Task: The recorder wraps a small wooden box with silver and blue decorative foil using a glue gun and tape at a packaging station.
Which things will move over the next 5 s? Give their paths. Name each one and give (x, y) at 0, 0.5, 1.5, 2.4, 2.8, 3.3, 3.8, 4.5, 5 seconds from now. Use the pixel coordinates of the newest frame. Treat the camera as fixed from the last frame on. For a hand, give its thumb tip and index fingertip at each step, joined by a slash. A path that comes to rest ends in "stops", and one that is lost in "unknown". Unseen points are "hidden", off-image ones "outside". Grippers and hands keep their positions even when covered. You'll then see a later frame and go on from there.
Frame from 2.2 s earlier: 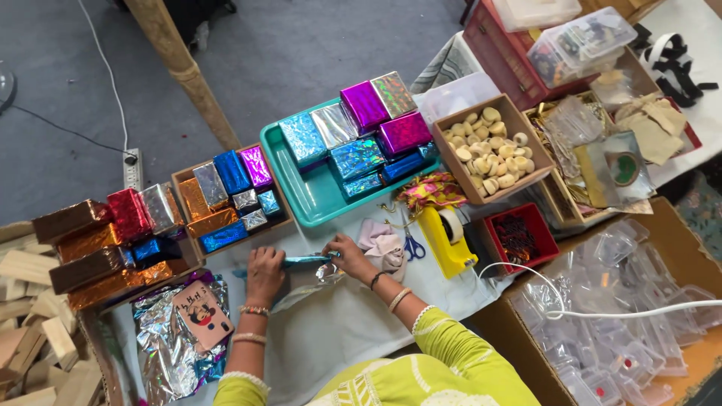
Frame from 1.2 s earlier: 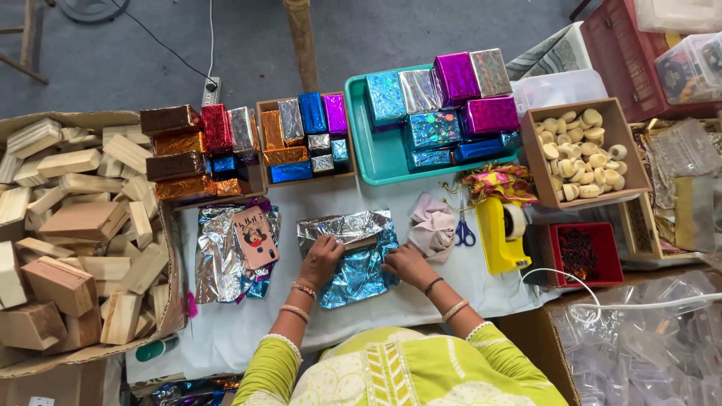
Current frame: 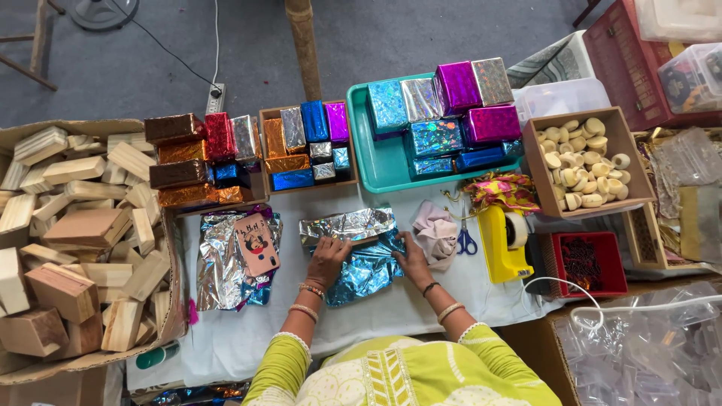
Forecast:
left hand: (340, 250)/(348, 238) (349, 247)/(356, 236) (349, 244)/(354, 234) (343, 246)/(348, 232) (342, 246)/(350, 233) (349, 232)/(347, 225) (343, 222)/(345, 214) (358, 246)/(358, 231) (353, 246)/(356, 231)
right hand: (391, 252)/(399, 237) (403, 254)/(404, 238) (404, 258)/(405, 244) (375, 235)/(368, 227) (381, 237)/(388, 223) (379, 241)/(385, 226) (380, 239)/(383, 226) (384, 237)/(391, 219) (373, 240)/(362, 226)

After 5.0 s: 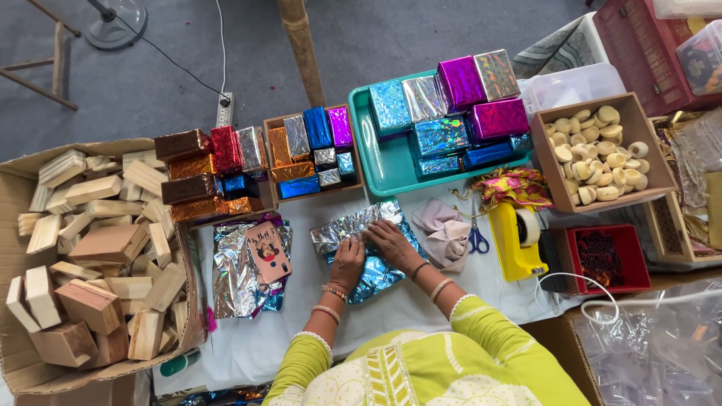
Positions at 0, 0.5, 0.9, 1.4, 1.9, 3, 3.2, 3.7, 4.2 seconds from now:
left hand: (358, 250)/(360, 235) (356, 251)/(361, 235) (354, 252)/(362, 235) (355, 244)/(355, 225) (344, 223)/(343, 224) (341, 204)/(340, 204) (354, 223)/(352, 223) (364, 259)/(365, 256) (354, 267)/(357, 262)
right hand: (376, 243)/(364, 229) (393, 268)/(390, 250) (392, 271)/(388, 254) (380, 242)/(380, 209) (386, 242)/(374, 207) (392, 243)/(382, 213) (392, 246)/(382, 211) (390, 250)/(378, 229) (392, 249)/(380, 240)

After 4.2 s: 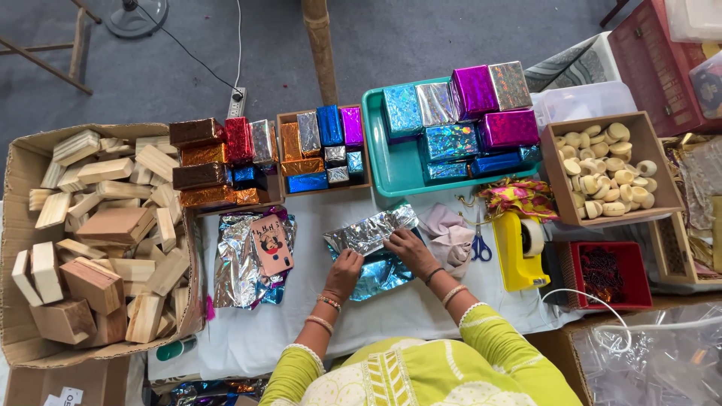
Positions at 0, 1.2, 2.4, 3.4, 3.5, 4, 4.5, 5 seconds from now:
silver and blue foil sheet: (375, 248) (376, 250) (378, 251) (373, 247) (373, 246) (370, 238) stops
left hand: (357, 264)/(360, 260) (358, 258)/(362, 253) (334, 232)/(325, 231) (360, 261)/(366, 246) (362, 264)/(366, 245) (370, 268)/(366, 246) (371, 274)/(363, 245) (350, 245)/(349, 237)
right hand: (396, 249)/(385, 239) (415, 243)/(407, 238) (389, 255)/(373, 244) (383, 269)/(379, 246) (382, 284)/(383, 250) (391, 260)/(386, 250) (376, 229)/(380, 229) (372, 229)/(382, 230)

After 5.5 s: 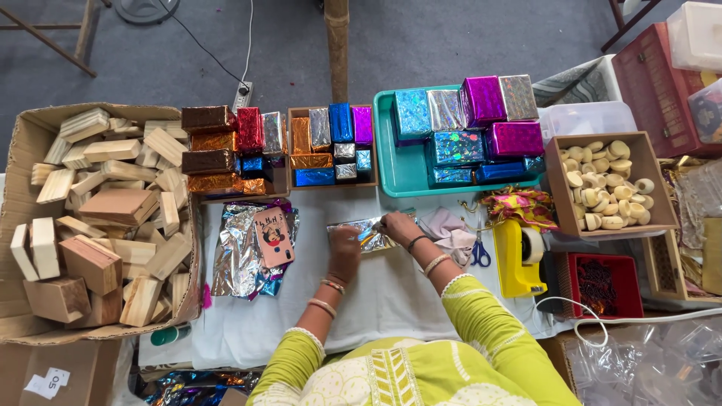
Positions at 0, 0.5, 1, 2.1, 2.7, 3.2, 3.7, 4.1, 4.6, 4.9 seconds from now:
left hand: (356, 243)/(358, 239) (367, 243)/(374, 231) (373, 242)/(371, 225) (379, 242)/(375, 219) (379, 244)/(370, 218) (380, 243)/(366, 216) (380, 243)/(370, 222) (380, 244)/(369, 220) (377, 242)/(373, 219) (378, 242)/(377, 219)
right hand: (376, 228)/(385, 229) (384, 232)/(390, 228) (408, 255)/(402, 241) (412, 211)/(418, 213) (382, 223)/(380, 210) (382, 222)/(380, 213) (385, 212)/(386, 209) (385, 217)/(385, 211) (433, 237)/(427, 228) (491, 276)/(492, 269)

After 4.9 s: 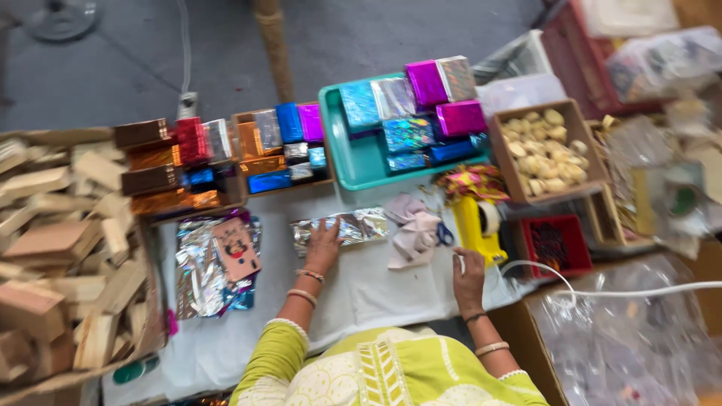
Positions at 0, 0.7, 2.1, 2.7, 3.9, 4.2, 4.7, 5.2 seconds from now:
piece of clear tape: hidden hidden (499, 256) (497, 262) (499, 262) (498, 263) (460, 272) (351, 216)
right hand: (453, 257)/(453, 250) (504, 250)/(506, 244) (503, 255)/(508, 253) (500, 259)/(503, 257) (500, 260)/(502, 260) (501, 261)/(503, 260) (455, 269)/(458, 268) (351, 220)/(354, 216)

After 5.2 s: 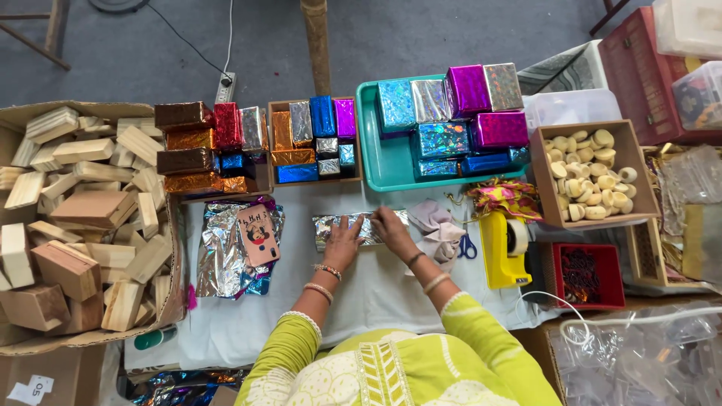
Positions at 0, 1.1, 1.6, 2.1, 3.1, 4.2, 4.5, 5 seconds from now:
left hand: (363, 241)/(363, 215) (363, 241)/(363, 216) (362, 241)/(363, 216) (362, 242)/(363, 215) (351, 248)/(344, 234) (365, 227)/(358, 222) (367, 224)/(362, 219) (364, 221)/(363, 217)
right hand: (373, 220)/(377, 217) (365, 213)/(368, 204) (368, 213)/(366, 211) (370, 217)/(369, 213) (372, 237)/(378, 226) (376, 234)/(381, 217) (379, 229)/(385, 218) (372, 231)/(379, 219)

